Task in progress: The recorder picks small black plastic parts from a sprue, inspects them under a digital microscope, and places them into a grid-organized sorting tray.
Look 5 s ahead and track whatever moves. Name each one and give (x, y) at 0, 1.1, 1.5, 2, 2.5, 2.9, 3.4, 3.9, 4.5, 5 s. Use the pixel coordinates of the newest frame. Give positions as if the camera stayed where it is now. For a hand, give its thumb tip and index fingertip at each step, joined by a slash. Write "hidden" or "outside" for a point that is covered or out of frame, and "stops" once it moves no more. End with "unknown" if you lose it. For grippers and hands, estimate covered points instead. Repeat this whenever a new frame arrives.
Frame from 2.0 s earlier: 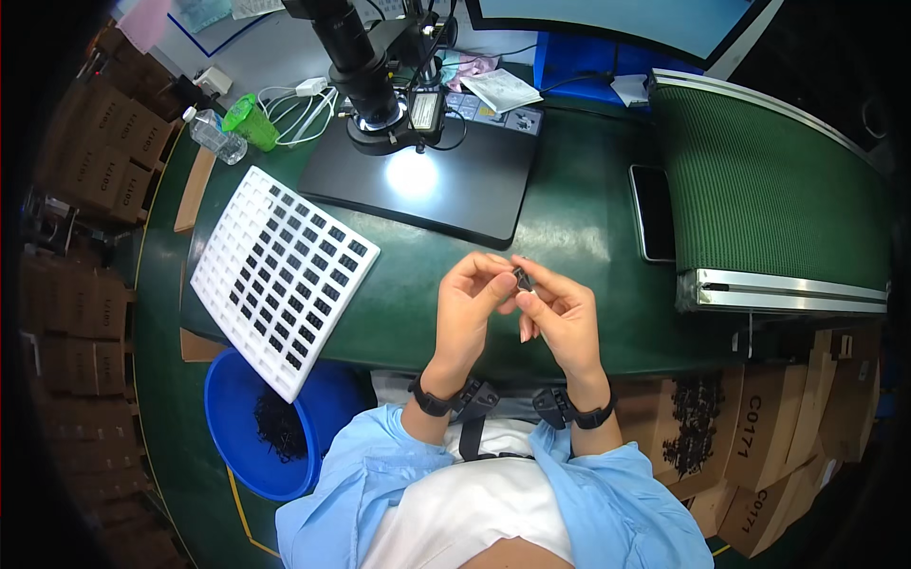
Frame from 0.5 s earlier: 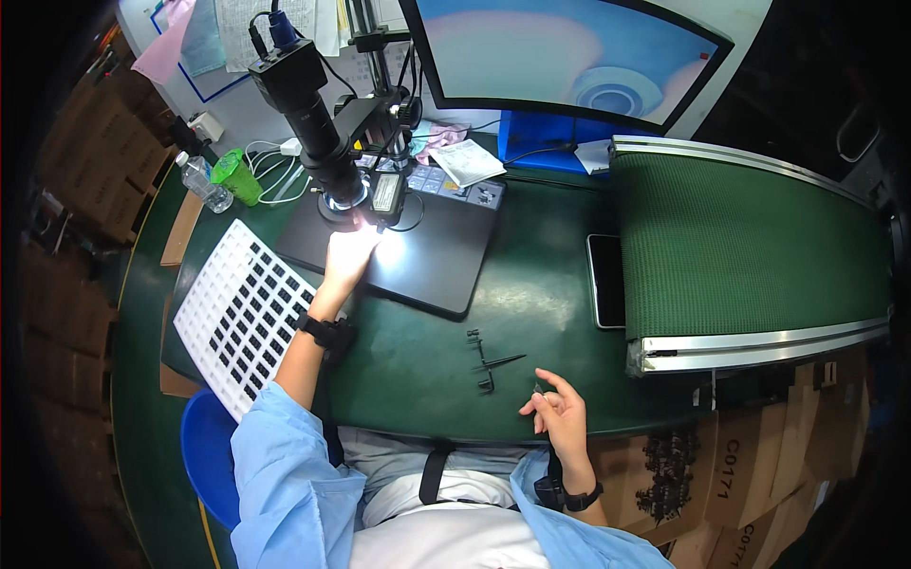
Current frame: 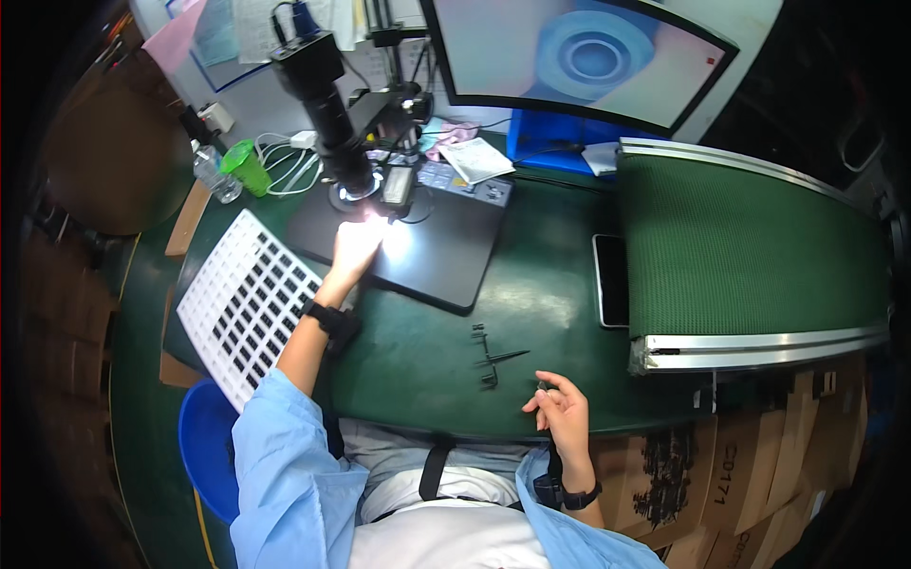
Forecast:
black plastic sprue: (490, 360) (490, 360) (490, 360) (495, 339) (502, 356) (493, 361) stops
small metal trimming tool: (542, 387) (549, 384) (545, 379) (512, 362) (526, 390) (506, 370) (486, 365) (484, 365) (520, 375) (522, 388)
small black plastic part: hidden hidden hidden hidden (463, 337) (477, 344) (476, 355) (477, 357) (444, 294) (392, 220)
small black plastic part: (478, 329) (478, 329) (478, 329) (488, 303) (500, 319) hidden hidden hidden (470, 339) (470, 339)
left hand: (387, 227)/(381, 225) (260, 246)/(258, 244) (256, 247)/(258, 240) (470, 371)/(469, 358) (459, 338)/(462, 341) (469, 345)/(477, 349) (468, 357)/(476, 359) (470, 359)/(476, 360) (441, 294)/(438, 292) (392, 228)/(385, 229)
right hand: (538, 393)/(536, 375) (543, 386)/(541, 372) (531, 376)/(536, 365) (497, 359)/(504, 359) (506, 379)/(513, 382) (508, 371)/(506, 357) (483, 372)/(481, 343) (484, 371)/(476, 345) (520, 381)/(516, 354) (521, 394)/(519, 373)

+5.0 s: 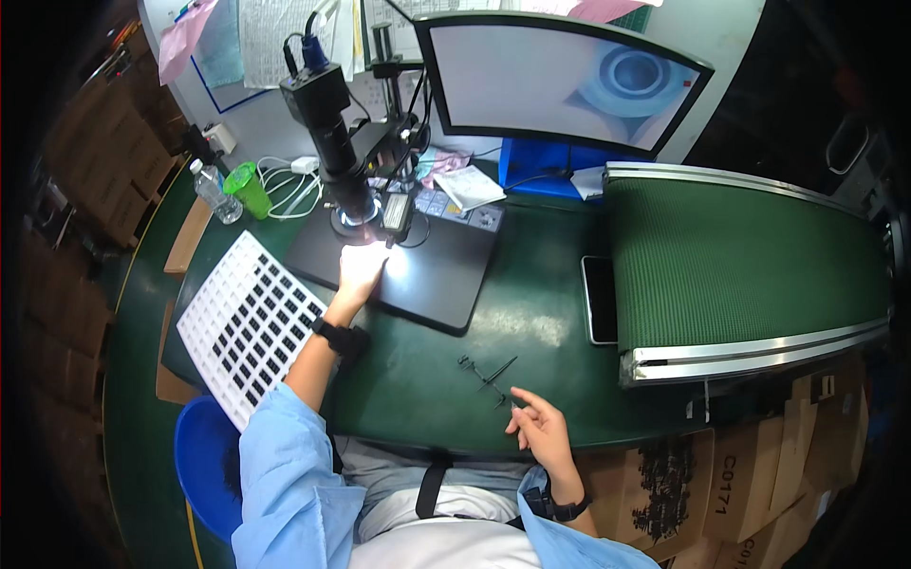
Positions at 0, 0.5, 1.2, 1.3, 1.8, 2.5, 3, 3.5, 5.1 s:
black plastic sprue: (488, 380) (488, 380) (488, 380) (488, 380) (488, 380) (478, 384) (455, 409) (231, 450) hidden
small metal trimming tool: (515, 405) (520, 404) (527, 401) (526, 402) (531, 395) (515, 403) (501, 427) (319, 456) (446, 382)
small black plastic part: (389, 245) (325, 253) (259, 263) (261, 264) hidden hidden hidden hidden hidden
small black plastic part: (464, 358) (464, 358) (464, 358) (464, 358) (464, 358) (454, 362) (440, 349) (426, 336) (448, 371)
left hand: (388, 253)/(381, 254) (388, 254)/(383, 254) (257, 265)/(257, 260) (257, 265)/(257, 260) (253, 266)/(256, 256) (446, 371)/(446, 355) (394, 342)/(399, 337) (414, 343)/(420, 338) (432, 373)/(435, 371)
right hand: (515, 411)/(512, 391) (517, 408)/(514, 391) (526, 404)/(521, 389) (525, 404)/(522, 389) (518, 397)/(522, 384) (501, 398)/(506, 396) (482, 426)/(491, 424) (314, 474)/(301, 431) (448, 387)/(438, 357)

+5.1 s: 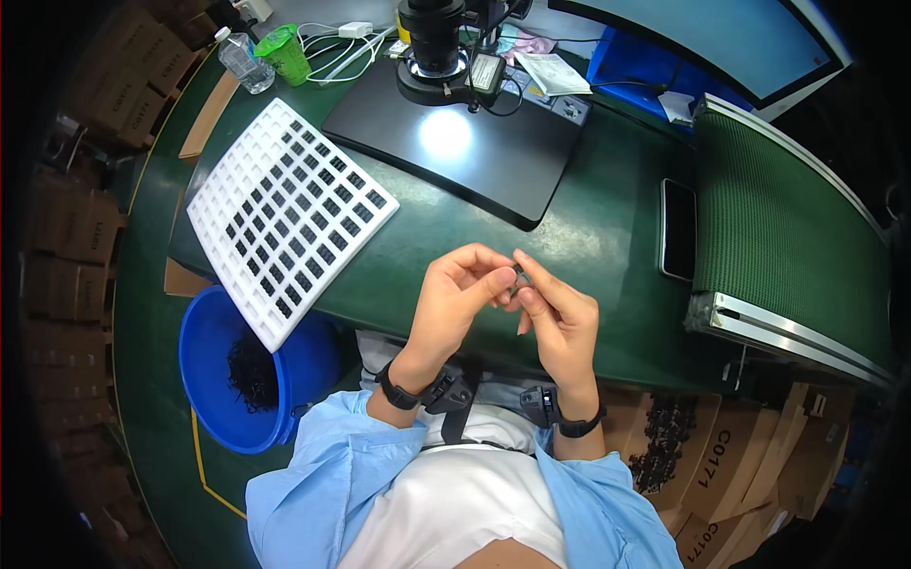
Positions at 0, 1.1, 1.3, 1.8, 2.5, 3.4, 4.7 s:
small metal trimming tool: (522, 283) (531, 285) (531, 283) (571, 297) (578, 306) (578, 307) (587, 303)
small black plastic part: (517, 270) (522, 272) (520, 270) (450, 148) hidden hidden (288, 132)
left hand: (508, 271)/(510, 269) (516, 274)/(518, 271) (516, 271)/(518, 265) (450, 148)/(449, 146) (434, 114)/(429, 106) (444, 116)/(440, 110) (286, 135)/(282, 131)
right hand: (522, 290)/(519, 251) (529, 294)/(526, 255) (529, 291)/(526, 253) (568, 302)/(578, 265) (576, 312)/(581, 285) (575, 313)/(579, 288) (583, 308)/(584, 289)

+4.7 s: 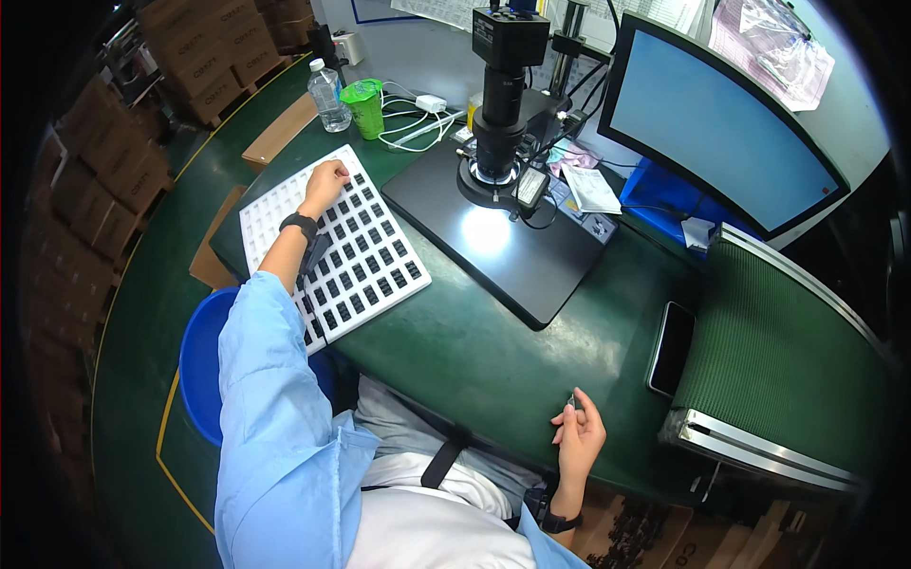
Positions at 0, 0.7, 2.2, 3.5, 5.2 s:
left hand: (347, 181)/(344, 176) (381, 205)/(387, 190) (485, 347)/(489, 319) (662, 359)/(657, 351) (568, 387)/(584, 355)

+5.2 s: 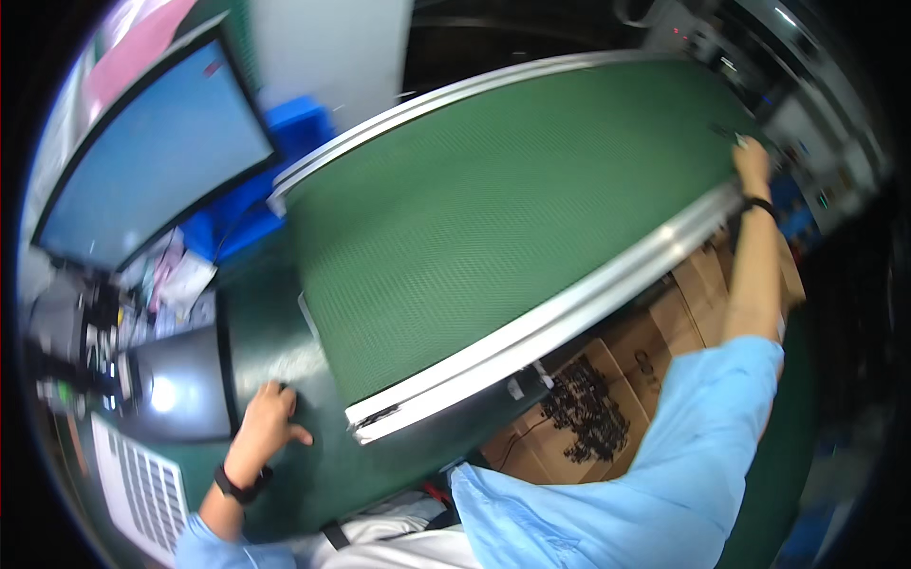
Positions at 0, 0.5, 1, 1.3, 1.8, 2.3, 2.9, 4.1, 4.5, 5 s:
black plastic sprue: (726, 132) (724, 113) (719, 88) (469, 281) (286, 417) (275, 423) (255, 450) (274, 450) stops
small metal trimming tool: (740, 141) hidden hidden hidden (301, 453) (304, 451) (279, 496) (286, 491) (270, 484) (270, 484)
small black plastic part: hidden hidden hidden hidden (294, 457) (284, 459) (257, 475) (252, 470) (256, 478) (259, 480)
left hand: (307, 442)/(288, 412) (314, 432)/(299, 400) (320, 429)/(304, 401) (322, 427)/(306, 400) (292, 452)/(295, 442) (281, 465)/(287, 456) (247, 475)/(252, 476) (251, 478)/(248, 469) (254, 484)/(248, 475) (262, 487)/(252, 482)

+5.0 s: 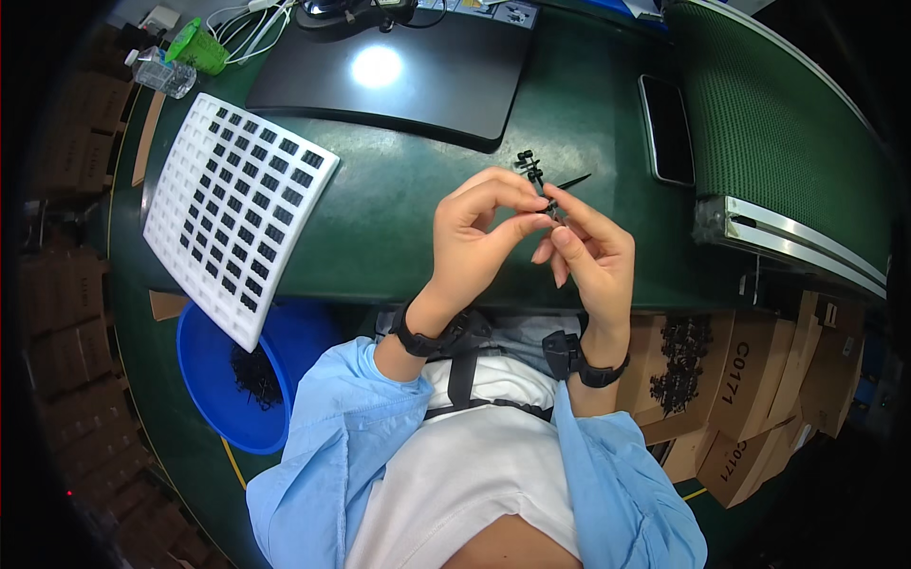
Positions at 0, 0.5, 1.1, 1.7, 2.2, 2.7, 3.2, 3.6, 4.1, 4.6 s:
black plastic sprue: (544, 184) (544, 184) (544, 184) (544, 184) (544, 184) (544, 184) (544, 184) (548, 184) (543, 205) (546, 233)
small metal trimming tool: (559, 222) (557, 217) (585, 225) (581, 231) (591, 229) (592, 233) (594, 233) (567, 215) (579, 237) (588, 253)
small black plastic part: (551, 208) (549, 203) (381, 65) (376, 53) (277, 98) (216, 139) hidden hidden hidden hidden
small black plastic part: (524, 155) (524, 155) (524, 155) (524, 155) (524, 155) (524, 155) (524, 155) (522, 149) (517, 180) (510, 201)
left hand: (540, 221)/(539, 206) (539, 217)/(536, 204) (387, 60)/(376, 64) (382, 57)/(372, 67) (232, 127)/(236, 119) (212, 146)/(211, 141) (208, 154)/(214, 135) (477, 196)/(468, 170) (508, 175)/(510, 175) (499, 205)/(502, 196)
right hand: (555, 229)/(547, 187) (557, 222)/(547, 184) (585, 229)/(585, 195) (581, 239)/(576, 215) (591, 234)/(584, 213) (592, 233)/(585, 214) (575, 226)/(580, 207) (551, 213)/(565, 216) (561, 229)/(574, 233) (560, 256)/(577, 262)

